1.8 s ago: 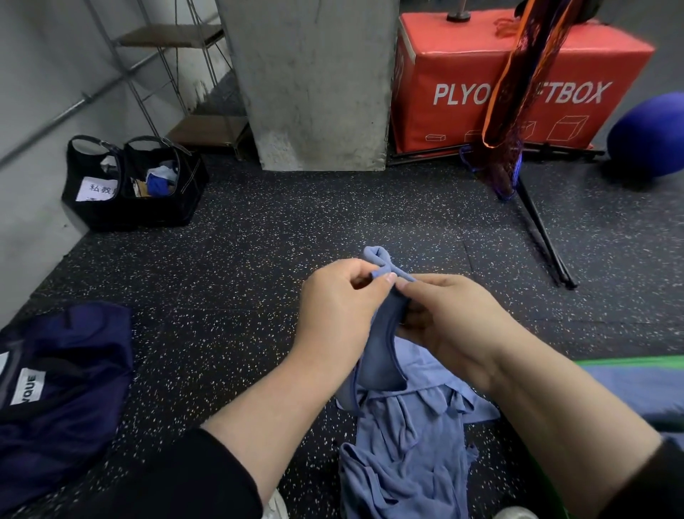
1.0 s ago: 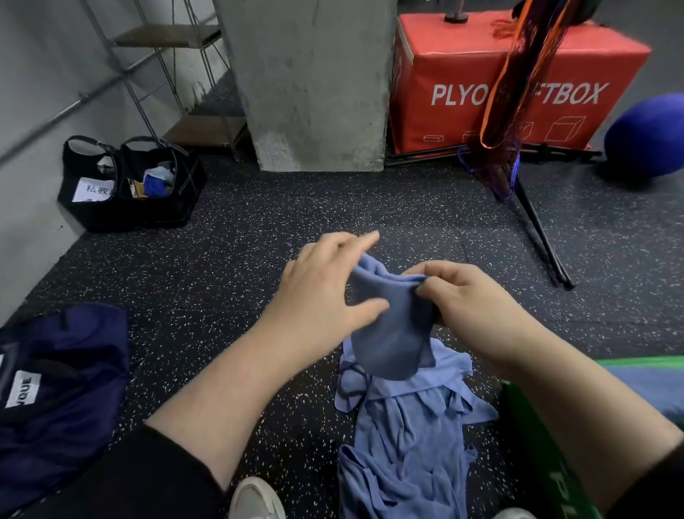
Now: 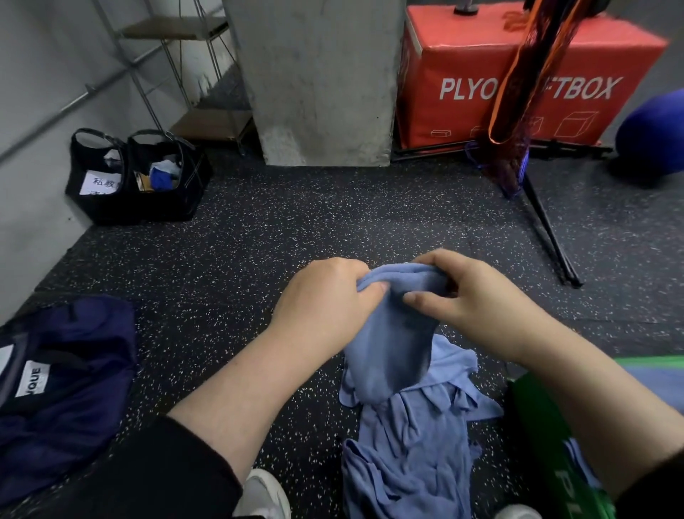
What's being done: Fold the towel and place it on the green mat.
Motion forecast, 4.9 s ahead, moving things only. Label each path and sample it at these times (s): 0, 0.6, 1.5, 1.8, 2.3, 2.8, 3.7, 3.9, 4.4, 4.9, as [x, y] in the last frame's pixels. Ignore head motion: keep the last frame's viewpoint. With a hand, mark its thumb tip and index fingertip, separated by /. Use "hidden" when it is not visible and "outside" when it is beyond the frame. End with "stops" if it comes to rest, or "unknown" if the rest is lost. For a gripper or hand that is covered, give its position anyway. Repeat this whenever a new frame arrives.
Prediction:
blue towel: [391, 330] [387, 328] [388, 325] [401, 334] [433, 316] [550, 337] [658, 463] [641, 464] stops
left hand: [381, 280]/[350, 301] [389, 279]/[389, 245] [416, 299]/[402, 297] [413, 345]/[416, 312] [379, 405]/[383, 377] [480, 405]/[473, 392] [633, 471]/[617, 464] [621, 436]/[593, 431] [658, 484]/[635, 474] [405, 353]/[397, 349]
right hand: [411, 294]/[413, 286] [398, 288]/[424, 314] [412, 274]/[407, 261] [436, 253]/[434, 253] [534, 245]/[520, 240] outside outside outside outside [475, 345]/[466, 332]

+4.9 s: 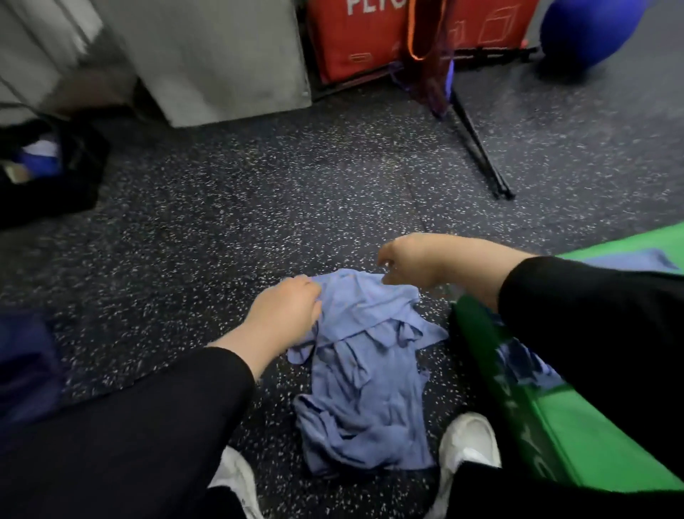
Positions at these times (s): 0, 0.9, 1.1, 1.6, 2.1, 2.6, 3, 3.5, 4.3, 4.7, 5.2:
blue towel: [358, 305] [342, 301] [334, 318] [313, 295] [322, 297] [284, 294] [293, 299] [302, 283] [294, 275] [285, 299] [293, 284]
left hand: [318, 301]/[312, 299] [288, 321]/[289, 323] [289, 297]/[298, 289] [276, 219]/[261, 240] [191, 247]/[201, 247] [248, 230]/[243, 255] [202, 244]/[206, 209] [245, 220]/[250, 211] [204, 186]/[203, 211] [253, 234]/[255, 231] [229, 217]/[240, 178]
right hand: [384, 276]/[379, 265] [346, 326]/[343, 327] [330, 276]/[326, 272] [292, 203]/[291, 201] [306, 208]/[328, 237] [249, 231]/[241, 233] [278, 208]/[291, 226] [256, 207]/[301, 224] [287, 217]/[253, 205] [265, 229]/[256, 215] [260, 213]/[265, 222]

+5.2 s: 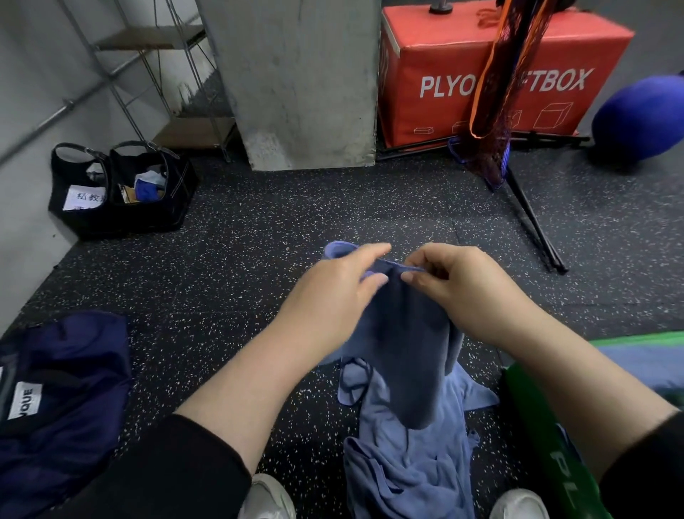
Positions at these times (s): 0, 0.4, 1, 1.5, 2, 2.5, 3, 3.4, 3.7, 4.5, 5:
blue towel: [404, 332] [388, 331] [397, 332] [380, 323] [391, 316] [388, 316] [398, 313] [399, 326] [417, 338] [405, 330] [386, 349]
left hand: [381, 273]/[389, 243] [335, 253]/[337, 256] [367, 270]/[372, 243] [334, 255]/[336, 262] [373, 268]/[393, 239] [384, 272]/[391, 275] [400, 280]/[409, 279] [390, 269]/[394, 269] [413, 310]/[420, 288] [259, 314]/[275, 321] [266, 308]/[282, 303]
right hand: [403, 273]/[408, 281] [405, 285]/[414, 291] [406, 279]/[416, 288] [413, 283]/[449, 300] [415, 279]/[398, 289] [398, 298]/[378, 293] [407, 278]/[394, 284] [424, 274]/[406, 282] [430, 278]/[415, 292] [497, 277]/[481, 284] [499, 279]/[493, 286]

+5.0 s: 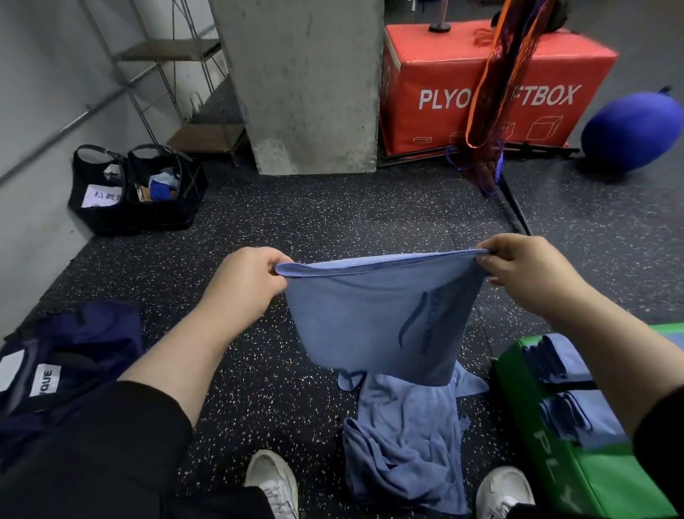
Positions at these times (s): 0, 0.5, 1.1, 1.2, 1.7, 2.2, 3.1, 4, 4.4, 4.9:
blue towel: [383, 316] [373, 288] [362, 298] [351, 304] [365, 327] [397, 314] [377, 291] [381, 297] [397, 283] [391, 306]
left hand: [281, 281]/[295, 277] [282, 240]/[275, 263] [339, 240]/[335, 246] [365, 249]/[365, 258] [367, 251]/[366, 264] [353, 307]/[338, 312] [307, 237]/[306, 251] [380, 255]/[381, 270] [394, 274]/[402, 287] [382, 279]/[361, 277]
right hand: [479, 258]/[473, 263] [482, 241]/[473, 245] [449, 282]/[452, 245] [410, 279]/[415, 232] [364, 270]/[375, 275] [433, 230]/[433, 244] [474, 239]/[462, 245] [387, 265]/[365, 264] [410, 265]/[393, 265] [425, 262]/[402, 262]

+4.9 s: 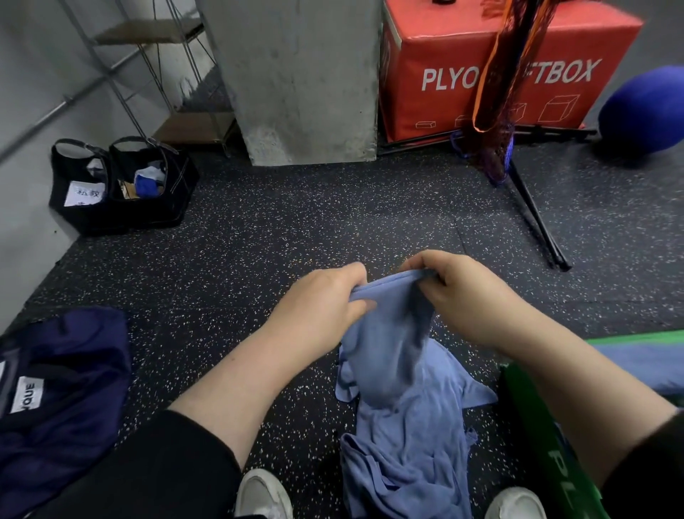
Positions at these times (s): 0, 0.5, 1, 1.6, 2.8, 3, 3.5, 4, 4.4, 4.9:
blue towel: [387, 334] [370, 315] [378, 334] [387, 280] [418, 314] [420, 312] [462, 294] [677, 376] [672, 430] [657, 435]
left hand: [376, 301]/[352, 299] [370, 278]/[351, 287] [360, 278]/[345, 290] [396, 280]/[411, 274] [399, 382]/[393, 359] [376, 382]/[371, 369] [391, 344]/[388, 335] [637, 407]/[623, 403] [627, 437]/[622, 424] [657, 465]/[658, 434]
right hand: [428, 279]/[401, 280] [391, 292]/[398, 283] [380, 281]/[415, 301] [393, 244]/[383, 276] [500, 230]/[488, 229] [512, 242]/[505, 244] [590, 247]/[578, 251] outside outside outside

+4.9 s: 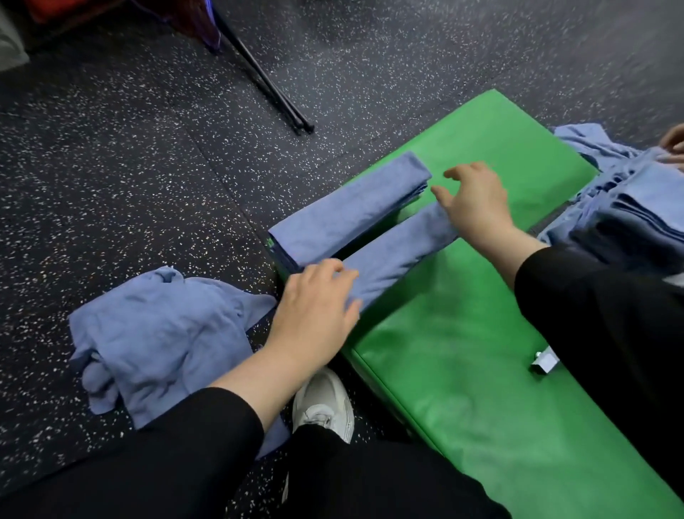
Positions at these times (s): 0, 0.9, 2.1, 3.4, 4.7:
blue towel: [267, 433] [267, 433] [227, 434] [54, 389] [66, 372]
left hand: [355, 306]/[351, 276] [226, 325]/[216, 316] [61, 476]/[69, 473] outside outside
right hand: [434, 188]/[448, 179] [245, 209]/[262, 214] [149, 452]/[157, 451] outside outside

